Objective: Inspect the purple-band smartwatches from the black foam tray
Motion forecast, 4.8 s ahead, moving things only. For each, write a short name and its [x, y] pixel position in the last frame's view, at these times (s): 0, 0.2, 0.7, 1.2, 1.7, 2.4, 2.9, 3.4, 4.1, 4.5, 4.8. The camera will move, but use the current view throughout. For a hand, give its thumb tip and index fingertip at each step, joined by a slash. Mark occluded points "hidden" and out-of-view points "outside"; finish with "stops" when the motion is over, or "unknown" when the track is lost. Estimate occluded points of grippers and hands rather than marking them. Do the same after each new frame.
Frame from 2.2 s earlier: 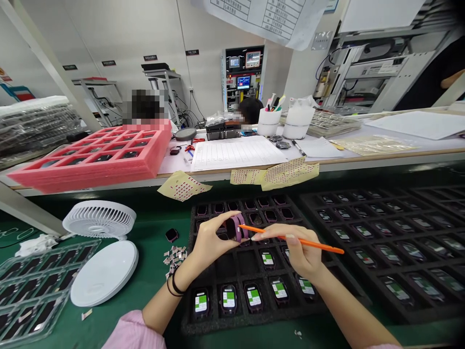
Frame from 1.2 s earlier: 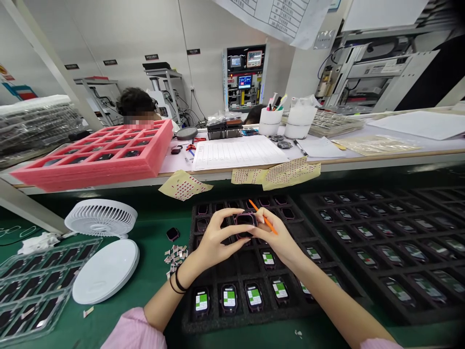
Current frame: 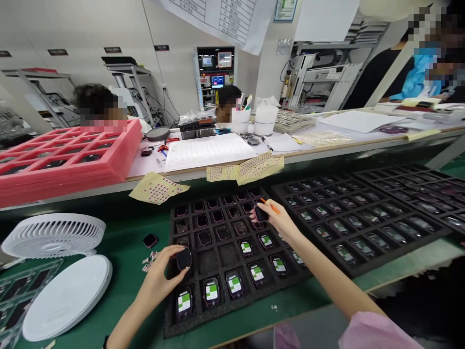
orange plastic stick: [270, 206] [268, 214] [270, 215] [279, 208] [274, 227] [254, 213] [235, 200] hidden hidden hidden hidden
purple smartwatch: [184, 259] [185, 267] [185, 267] stops
purple smartwatch: [262, 213] [257, 220] [257, 222] [274, 220] [270, 217] stops
purple smartwatch: [246, 247] [246, 247] [246, 247] [246, 247] [246, 246] [231, 228] [209, 213] stops
purple smartwatch: [265, 240] [265, 240] [265, 240] [265, 240] [265, 241] [258, 230] [226, 209] [225, 210] stops
left hand: [185, 265]/[184, 250] [187, 272]/[186, 258] [188, 274]/[186, 260] [212, 257]/[216, 251] [247, 258]/[246, 243] [239, 241]/[232, 223] [217, 225]/[213, 204] [215, 222]/[211, 203] [208, 210]/[212, 206] [213, 212]/[212, 206] [212, 213]/[211, 206]
right hand: [259, 204]/[269, 210] [255, 222]/[270, 220] [254, 225]/[269, 225] [267, 210]/[278, 211] [264, 236]/[264, 235] [260, 224]/[258, 223] [226, 218]/[225, 202] [222, 220]/[222, 206] [225, 207]/[223, 206] [225, 213]/[221, 203] [228, 206]/[222, 205]

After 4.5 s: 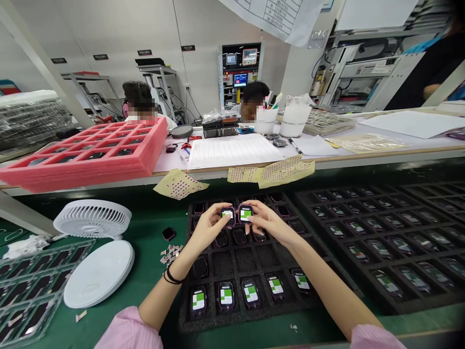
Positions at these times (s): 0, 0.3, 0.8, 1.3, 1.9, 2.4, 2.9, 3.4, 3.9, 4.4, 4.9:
orange plastic stick: hidden hidden hidden hidden [267, 226] [259, 244] [245, 218] hidden hidden hidden hidden
purple smartwatch: [227, 216] [227, 216] [228, 216] [229, 216] [169, 252] [228, 221] [225, 216] [225, 214] [227, 214] [227, 222] [228, 216]
purple smartwatch: [246, 213] [246, 215] [246, 215] [249, 216] [293, 234] [268, 245] [254, 224] [245, 211] [246, 213] [250, 219] [246, 216]
left hand: [234, 214]/[232, 207] [233, 215]/[232, 207] [229, 213]/[233, 206] [230, 214]/[232, 203] [160, 271]/[184, 223] [234, 236]/[234, 208] [234, 222]/[232, 207] [229, 213]/[230, 205] [234, 222]/[231, 205] [231, 212]/[231, 215] [233, 217]/[232, 208]
right hand: [247, 216]/[242, 205] [250, 209]/[243, 208] [248, 212]/[243, 207] [250, 211]/[244, 208] [306, 248]/[281, 217] [269, 249]/[262, 236] [261, 224]/[253, 212] [249, 213]/[244, 202] [244, 221]/[242, 205] [244, 211]/[244, 213] [245, 215]/[243, 208]

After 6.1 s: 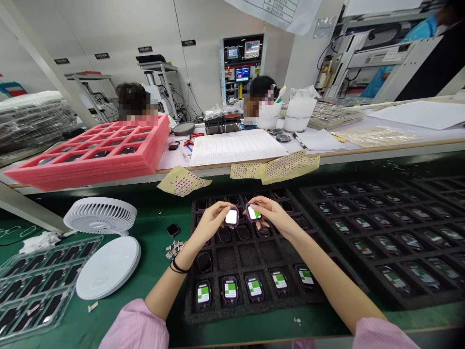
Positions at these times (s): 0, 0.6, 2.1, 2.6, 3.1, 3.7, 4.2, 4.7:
purple smartwatch: [231, 216] [231, 214] [228, 211] [230, 209] [231, 211] [237, 225] [239, 227] [241, 227]
purple smartwatch: [254, 212] [255, 211] [252, 209] [251, 208] [256, 211] [246, 219] [248, 225] [249, 225]
left hand: [231, 207]/[235, 208] [234, 212]/[234, 206] [237, 215]/[233, 207] [236, 216]/[233, 202] [239, 223]/[234, 203] [237, 229]/[245, 213] [245, 233]/[249, 214] [249, 237]/[251, 218]
right hand: [250, 206]/[249, 205] [251, 204]/[250, 204] [252, 213]/[247, 203] [253, 213]/[247, 201] [254, 201]/[251, 204] [241, 222]/[238, 211] [247, 230]/[239, 216] [245, 235]/[239, 218]

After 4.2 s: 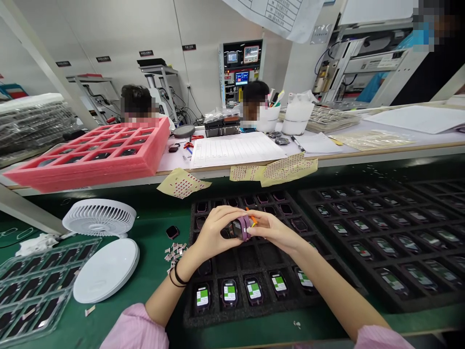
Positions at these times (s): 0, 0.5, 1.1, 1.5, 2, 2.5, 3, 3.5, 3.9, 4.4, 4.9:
orange plastic stick: [252, 216] [251, 216] [258, 224] [251, 231] [301, 224] [302, 230] [300, 233] [297, 232] [265, 233] [271, 241] [255, 244]
purple smartwatch: [238, 229] [241, 229] [234, 223] [233, 223] [235, 226] [237, 227] [239, 227] [239, 227] [224, 212] [231, 219] [230, 225]
purple smartwatch: [247, 227] [249, 227] [241, 222] [240, 222] [244, 224] [245, 225] [246, 225] [247, 225] [232, 213] [240, 219] [237, 224]
left hand: [244, 235]/[248, 216] [248, 239]/[251, 220] [243, 235]/[241, 212] [242, 236]/[239, 211] [246, 238]/[243, 213] [246, 238]/[244, 214] [248, 239]/[246, 214] [248, 239]/[246, 215] [230, 217]/[234, 205] [239, 225]/[243, 214] [235, 224]/[247, 221]
right hand: [247, 232]/[238, 218] [244, 237]/[239, 219] [255, 216]/[248, 230] [244, 231]/[250, 244] [291, 223]/[275, 226] [285, 226]/[271, 228] [284, 230]/[268, 233] [286, 229]/[269, 232] [245, 237]/[257, 243] [257, 236]/[252, 248] [247, 244]/[240, 254]

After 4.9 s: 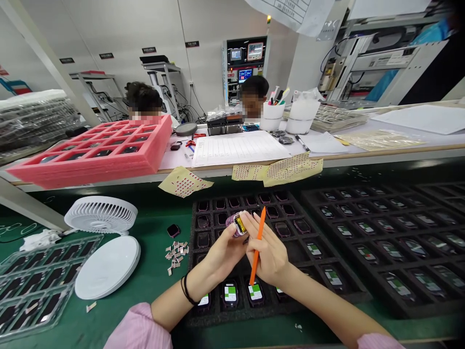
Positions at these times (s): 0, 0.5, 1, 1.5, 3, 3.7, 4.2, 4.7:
orange plastic stick: [258, 245] [263, 226] [271, 220] [282, 226] [331, 240] [280, 199] [272, 204] [268, 206]
purple smartwatch: [232, 225] [231, 216] [238, 223] [223, 225] [226, 261] stops
purple smartwatch: [240, 225] [240, 214] [246, 218] [250, 226] [252, 258] stops
purple smartwatch: [203, 300] [203, 300] [203, 300] [203, 300] [211, 270] [236, 212] [240, 215] [234, 216]
purple smartwatch: [314, 249] [314, 249] [314, 249] [314, 249] [317, 247] [263, 203] [259, 207] [254, 214]
left hand: [237, 224]/[249, 222] [245, 225]/[238, 207] [250, 237]/[239, 203] [233, 234]/[227, 210] [211, 288]/[212, 261] [241, 220]/[238, 207] [242, 223]/[242, 208] [240, 214]/[239, 207]
right hand: [249, 245]/[242, 255] [247, 224]/[253, 227] [249, 225]/[268, 222] [257, 223]/[278, 229] [313, 232]/[309, 235] [261, 209]/[256, 190] [255, 217]/[251, 197] [252, 209]/[250, 205]

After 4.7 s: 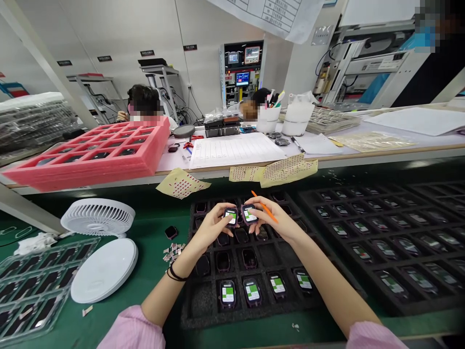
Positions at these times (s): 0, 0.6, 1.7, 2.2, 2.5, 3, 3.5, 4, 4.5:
purple smartwatch: [230, 217] [224, 211] [222, 208] [228, 211] [225, 208] [224, 208] [224, 209] [222, 216] [226, 213]
left hand: [236, 215]/[236, 208] [233, 211]/[230, 206] [228, 221]/[229, 199] [234, 223]/[231, 200] [231, 210]/[229, 200] [225, 206]/[227, 200] [228, 211]/[227, 201] [227, 207]/[229, 209] [231, 211]/[232, 205]

